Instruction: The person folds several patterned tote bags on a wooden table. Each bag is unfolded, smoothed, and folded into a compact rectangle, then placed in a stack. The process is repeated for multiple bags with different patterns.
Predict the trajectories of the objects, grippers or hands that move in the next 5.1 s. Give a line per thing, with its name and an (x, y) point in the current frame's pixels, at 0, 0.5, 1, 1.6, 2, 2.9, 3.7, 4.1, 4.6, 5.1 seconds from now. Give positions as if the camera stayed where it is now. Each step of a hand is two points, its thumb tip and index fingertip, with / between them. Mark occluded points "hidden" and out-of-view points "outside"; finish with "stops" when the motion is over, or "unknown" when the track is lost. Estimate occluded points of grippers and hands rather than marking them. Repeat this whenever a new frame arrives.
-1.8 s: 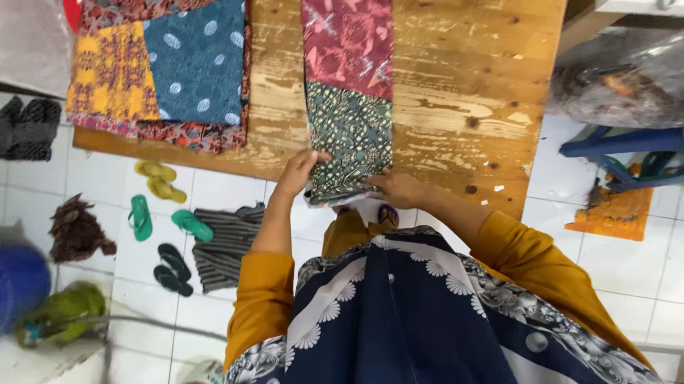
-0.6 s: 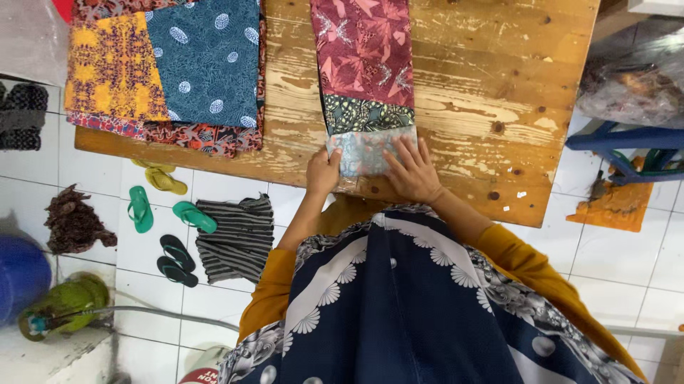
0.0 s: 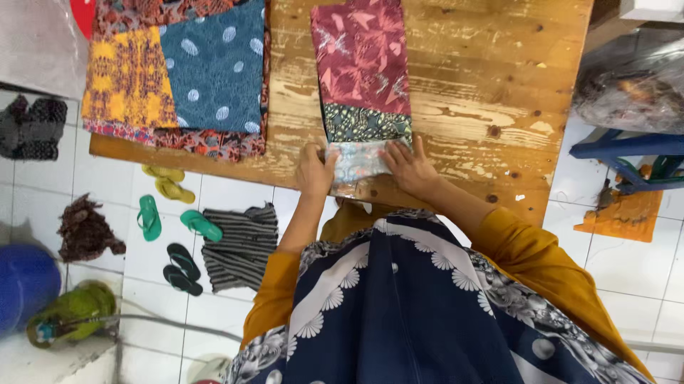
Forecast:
maroon, green and pale blue patchwork tote bag: (362, 94) (371, 88) (369, 99) (365, 91) (361, 105) (366, 120) (361, 139) (363, 150) (372, 152) (371, 156)
left hand: (340, 152)/(324, 149) (334, 143)/(331, 146) (334, 141)/(328, 148) (358, 140)/(372, 90) (350, 146)/(368, 92) (349, 130)/(353, 119) (352, 137)/(348, 138) (348, 142)/(345, 135) (345, 143)/(336, 129) (354, 151)/(339, 129)
right hand: (392, 169)/(382, 147) (413, 136)/(412, 122) (382, 148)/(388, 123) (389, 56)/(382, 21) (381, 75)/(379, 64) (391, 104)/(387, 83) (388, 161)/(379, 140) (378, 179)/(371, 163) (386, 183)/(381, 163) (385, 186)/(382, 168)

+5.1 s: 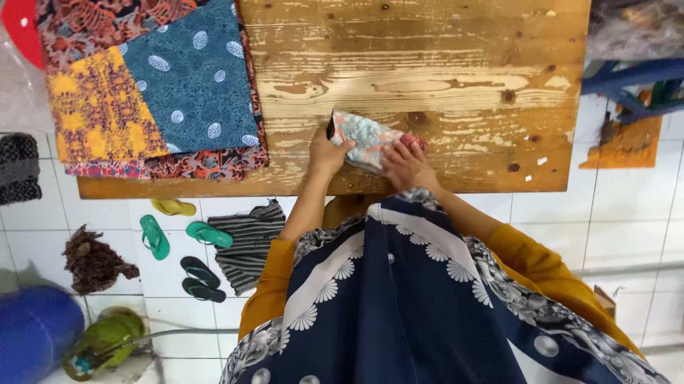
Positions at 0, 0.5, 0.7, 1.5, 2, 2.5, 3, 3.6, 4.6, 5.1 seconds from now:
maroon, green and pale blue patchwork tote bag: (373, 143) (363, 137) (357, 123) (396, 107) (404, 103) (398, 129) (403, 122) (362, 144) (320, 105) outside
left hand: (354, 140)/(333, 120) (337, 137)/(325, 120) (322, 132)/(316, 111) (371, 107)/(365, 106) (377, 112)/(364, 85) (377, 112)/(375, 102) (378, 115)/(376, 109) (342, 156)/(347, 147) (315, 119)/(314, 118) outside
right hand: (393, 172)/(387, 154) (401, 163)/(392, 136) (402, 130)/(406, 113) (419, 131)/(422, 120) (393, 105)/(382, 93) (383, 123)/(369, 115) (372, 129)/(374, 113) (382, 142)/(379, 129) (341, 76)/(348, 49) outside

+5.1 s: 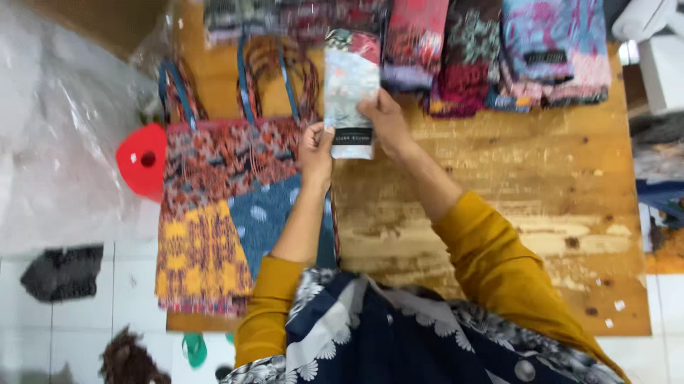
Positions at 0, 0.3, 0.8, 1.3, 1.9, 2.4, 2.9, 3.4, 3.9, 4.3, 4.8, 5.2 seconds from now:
maroon, green and pale blue patchwork tote bag: (352, 94) (346, 73) (354, 76) (351, 77) (352, 61) (355, 65) (353, 115) stops
yellow, teal and orange patchwork tote bag: (244, 208) (244, 208) (244, 208) (244, 208) (244, 208) (244, 208) (250, 211) (242, 223) (241, 208) (247, 203) (338, 243) (473, 283)
left hand: (330, 134)/(328, 132) (335, 106)/(332, 107) (343, 106)/(340, 105) (346, 42)/(341, 51) (332, 44)/(335, 48) (363, 131)/(352, 106) (293, 294)/(295, 286) (263, 286)/(292, 264) (222, 253)/(228, 239) (228, 250)/(225, 243) (279, 316)/(266, 302) (359, 326)/(345, 309)
right hand: (361, 109)/(361, 101) (356, 96)/(370, 75) (337, 69)/(340, 43) (338, 76)/(341, 47) (331, 103)/(336, 71) (340, 115)/(343, 93) (325, 224)/(335, 210) (307, 231)/(321, 242) (292, 232)/(287, 232) (271, 227)/(266, 204) (473, 270)/(463, 256) (557, 261)/(570, 250)

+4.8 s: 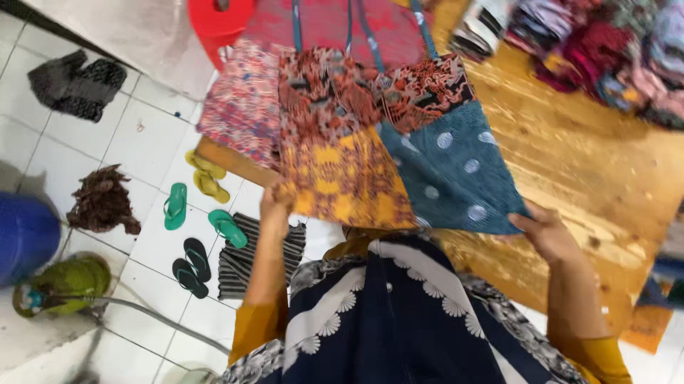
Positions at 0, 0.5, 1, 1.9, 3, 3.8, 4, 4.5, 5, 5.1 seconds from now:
yellow, teal and orange patchwork tote bag: (383, 144) (517, 245) (508, 246) (515, 196) (554, 215) (530, 182) (534, 172) (551, 144) (577, 148) (571, 148)
left hand: (290, 194)/(281, 177) (371, 229)/(365, 208) (435, 134)/(425, 112) (440, 72)/(430, 69) (377, 231)/(395, 225) (403, 128)/(399, 126) (410, 126)/(398, 125) (407, 111)/(404, 104) (485, 150)/(488, 129) (484, 150)/(487, 130)
right hand: (508, 218)/(500, 204) (578, 247)/(594, 242) (603, 170)/(638, 156) unknown

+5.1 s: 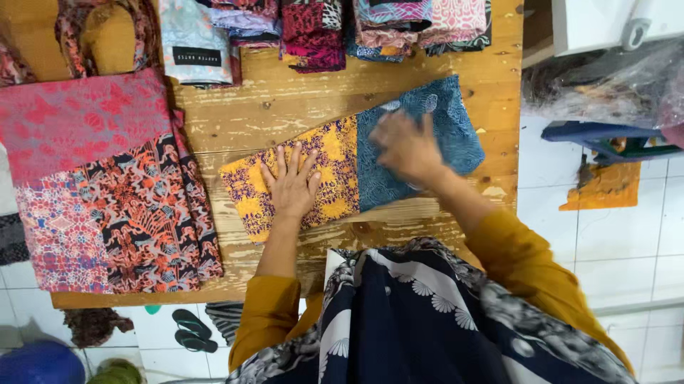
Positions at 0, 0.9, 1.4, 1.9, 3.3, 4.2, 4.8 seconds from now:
yellow, teal and orange patchwork tote bag: (355, 162) (360, 160) (349, 161) (346, 155) (354, 164) (376, 160) (352, 176)
left hand: (316, 171)/(313, 149) (278, 180)/(267, 159) (271, 175)/(259, 152) (269, 171)/(260, 149) (278, 177)/(264, 155) (292, 214)/(271, 196) (290, 237)/(283, 223)
right hand: (390, 146)/(389, 121) (423, 119)/(436, 88) (415, 151)/(425, 124) (427, 145)/(431, 121) (434, 152)/(435, 130) (361, 203)/(361, 172) (337, 279)/(318, 260)

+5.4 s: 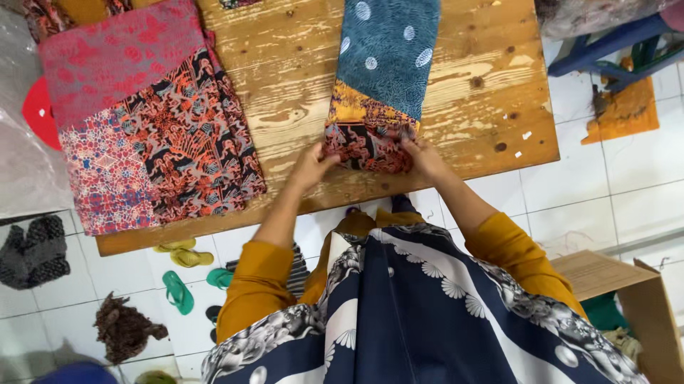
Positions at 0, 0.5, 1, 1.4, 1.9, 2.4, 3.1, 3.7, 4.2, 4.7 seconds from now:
yellow, teal and orange patchwork tote bag: (381, 85) (382, 93) (379, 92) (383, 83) (380, 83) (378, 95) (385, 110) (391, 99) (388, 104) (387, 123)
left hand: (337, 157)/(327, 146) (344, 149)/(334, 156) (354, 168)/(355, 147) (350, 136)/(348, 136) (362, 136)/(384, 112) (383, 127)/(381, 110) (390, 138)/(386, 110) (393, 130)/(384, 83) (389, 131)/(377, 93) (394, 133)/(372, 131)
right hand: (406, 144)/(399, 146) (386, 181)/(394, 143) (409, 144)/(411, 149) (418, 133)/(422, 124) (415, 116)/(424, 83) (403, 53)/(395, 19) (407, 76)/(375, 68) (415, 97)/(387, 87) (401, 89)/(395, 76) (416, 115)/(399, 97)

